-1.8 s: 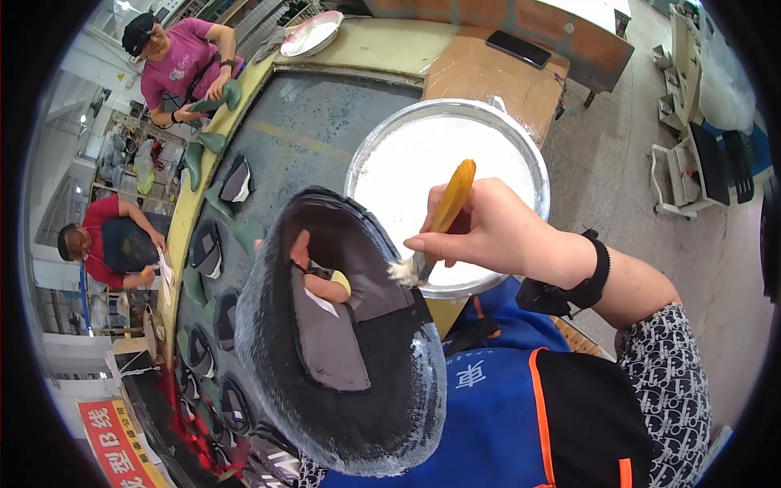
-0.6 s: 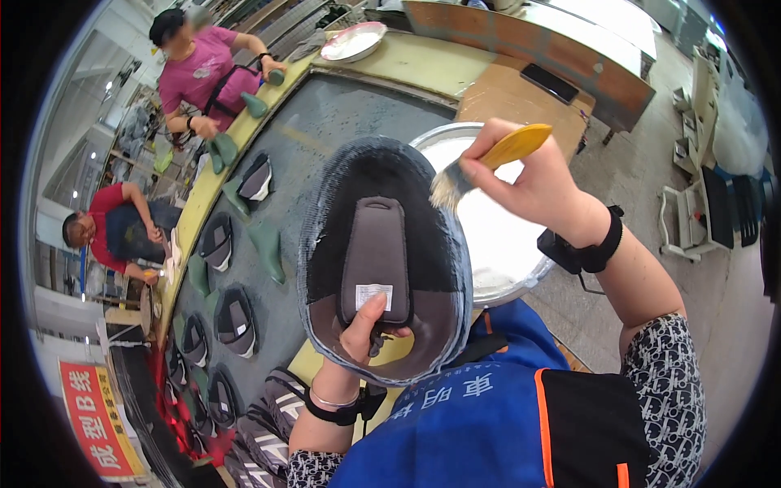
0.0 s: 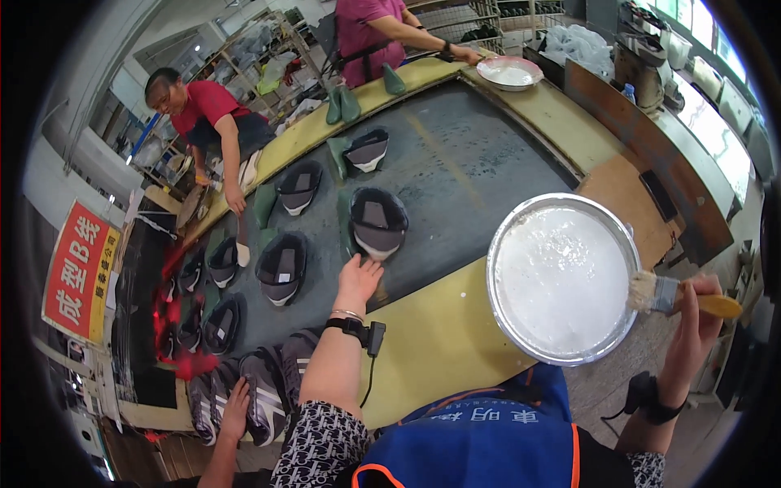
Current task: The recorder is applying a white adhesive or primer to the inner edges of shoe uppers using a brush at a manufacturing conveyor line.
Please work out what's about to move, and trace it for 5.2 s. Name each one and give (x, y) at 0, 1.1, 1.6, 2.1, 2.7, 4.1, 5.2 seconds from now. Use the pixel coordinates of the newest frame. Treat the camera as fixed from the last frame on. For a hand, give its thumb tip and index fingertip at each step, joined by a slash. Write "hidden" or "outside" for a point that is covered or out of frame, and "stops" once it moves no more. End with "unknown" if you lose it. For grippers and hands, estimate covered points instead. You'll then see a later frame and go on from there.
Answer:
yellow-handled brush: (683, 298) (650, 292) (611, 289) (617, 289) (606, 282) (594, 292) (675, 279)
gray and black shoe upper: (299, 360) (310, 349) (469, 311) (507, 325) (481, 287) (414, 314) (417, 190)
left hand: (357, 249)/(368, 245) (284, 376)/(276, 337) (453, 311)/(472, 324) (508, 323)/(526, 319) (489, 307)/(489, 303) (489, 234)/(498, 229) (419, 201)/(422, 190)
right hand: (687, 291)/(689, 290) (651, 285)/(650, 286) (609, 292)/(614, 289) (608, 293)/(614, 289) (597, 278)/(601, 285) (576, 299)/(587, 301) (679, 270)/(678, 274)

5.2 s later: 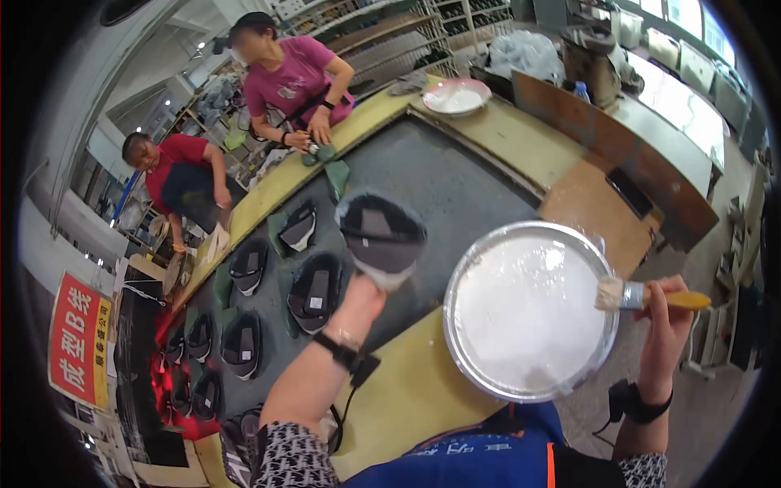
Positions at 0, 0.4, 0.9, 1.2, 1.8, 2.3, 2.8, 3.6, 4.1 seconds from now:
yellow-handled brush: (650, 296) (658, 297) (639, 286) (632, 301) (625, 302) (639, 291) (615, 290) (664, 302) (668, 287)
gray and black shoe upper: (381, 238) (355, 187) stops
left hand: (376, 255)/(379, 242) (347, 280)/(355, 276) (339, 408)/(347, 400) (338, 412)/(343, 402) (339, 412)/(343, 403) (340, 396)/(342, 389) (369, 385)/(373, 380) (364, 391)/(369, 386) (319, 445)/(295, 412)
right hand: (654, 286)/(653, 291) (672, 286)/(665, 295) (655, 271)/(646, 282) (652, 285)/(640, 297) (642, 285)/(634, 302) (650, 275)/(640, 287) (626, 272)/(618, 286) (681, 297)/(678, 285) (685, 284)/(671, 267)

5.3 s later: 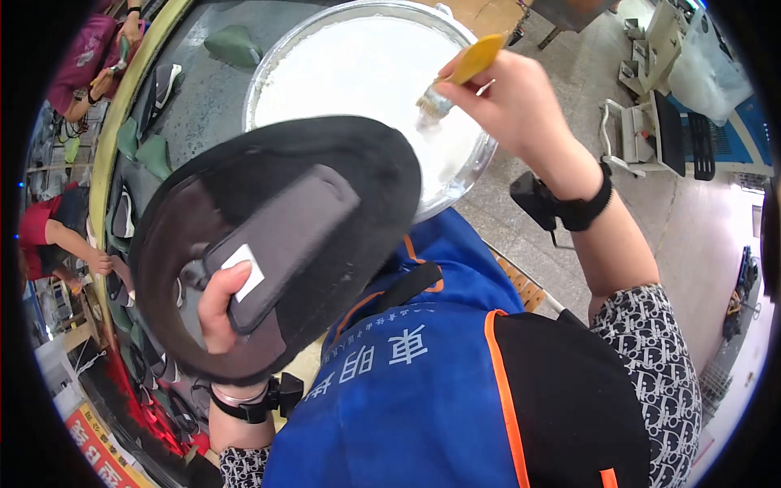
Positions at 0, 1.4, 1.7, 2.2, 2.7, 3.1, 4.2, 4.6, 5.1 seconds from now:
yellow-handled brush: (461, 76) (447, 19) (400, 6) (372, 86) (344, 103) (360, 109) (544, 23) (494, 18) (519, 28)
gray and black shoe upper: (278, 244) (260, 159) (291, 168) (219, 152) (253, 266) (258, 243) (149, 215) stops
gray and black shoe upper: (228, 406) (228, 406) (228, 406) (228, 406) (228, 406) (228, 406) (228, 406) (228, 406) (235, 391)
left hand: (238, 266)/(265, 239) (266, 217)/(277, 208) (300, 236)/(307, 221) (251, 190)/(266, 176) (234, 194)/(213, 155) (178, 186)/(135, 162) (180, 211)/(190, 200) (181, 332)/(168, 324) (246, 399)/(227, 407)
right hand: (447, 90)/(452, 78) (400, 23)/(421, 25) (365, 15)/(387, 18) (345, 114)/(376, 93) (316, 135)/(357, 110) (314, 137)/(357, 151) (558, 8)/(551, 11) outside/(496, 15) (532, 9)/(526, 25)

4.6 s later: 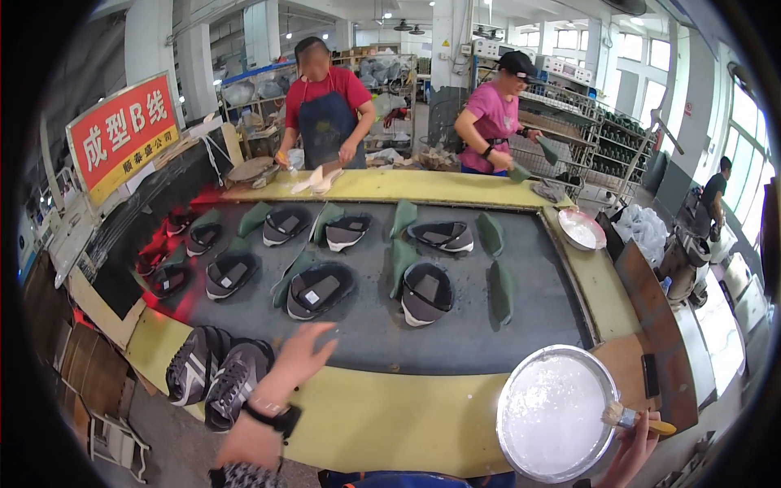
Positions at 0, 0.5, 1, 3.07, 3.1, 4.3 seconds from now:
yellow-handled brush: (638, 421) (641, 428) (638, 428) (608, 433) (610, 431) (612, 427)
gray and black shoe upper: (238, 382) (252, 382) (311, 387) (519, 427) (517, 428) (540, 382)
left hand: (333, 344)/(330, 325) (249, 394)/(224, 365) (309, 408)/(288, 363) (507, 425)/(516, 419) (505, 424)/(514, 417) (530, 412)/(531, 412)
right hand: (649, 415)/(640, 420) (650, 424)/(644, 428) (646, 423)/(639, 433) (598, 433)/(605, 431) (601, 431)/(608, 428) (602, 421)/(607, 427)

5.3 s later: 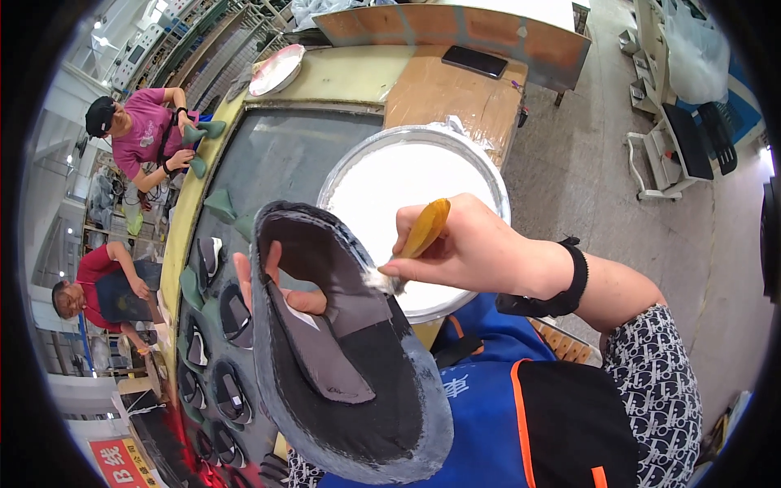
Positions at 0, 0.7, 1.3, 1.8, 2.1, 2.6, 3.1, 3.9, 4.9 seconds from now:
yellow-handled brush: (410, 246) (439, 194) (520, 155) (517, 149) (504, 142) (514, 144) (475, 206) (447, 227) (424, 219)
gray and black shoe upper: (348, 342) (246, 269) (218, 224) stops
gray and black shoe upper: (286, 408) (286, 408) (286, 408) (309, 403) (308, 395) (307, 397) (315, 357) (366, 309) (341, 276)
left hand: (268, 288)/(250, 251) (303, 265)/(316, 258) (219, 248)/(234, 245) (302, 433)/(270, 408) (318, 428)/(288, 409) (301, 427)/(280, 409) (298, 389)/(296, 362) (346, 330)/(342, 295) (366, 312)/(371, 307)
right hand: (392, 271)/(420, 252) (423, 210)/(431, 199) (522, 140)/(524, 147) (523, 132)/(517, 138) (518, 121)/(505, 124) (533, 124)/(516, 122) (468, 218)/(473, 204) (439, 236)/(448, 231) (412, 230)/(422, 228)

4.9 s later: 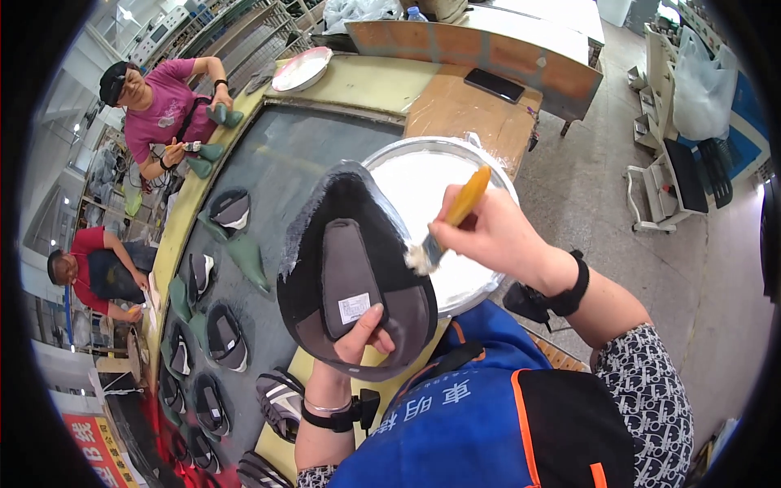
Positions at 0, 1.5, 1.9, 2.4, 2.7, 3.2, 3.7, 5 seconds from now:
yellow-handled brush: (449, 220) (443, 269) (438, 222) (556, 173) (560, 184) (534, 142) (571, 126) (602, 125)
gray and black shoe upper: (356, 271) (325, 368) (268, 293) (269, 304) (279, 294) (253, 283) stops
left hand: (379, 308)/(383, 304) (284, 319)/(271, 288) (299, 289)/(302, 273) (280, 318)/(284, 304) (286, 304)/(287, 293) (426, 358)/(433, 312) (517, 351)/(540, 295) (527, 338)/(565, 273)
right hand: (438, 228)/(446, 228) (418, 285)/(436, 296) (418, 229)/(427, 231) (566, 156)/(554, 154) (559, 166)/(563, 172) (544, 129)/(540, 134) (593, 114)/(576, 117) (606, 132)/(603, 131)

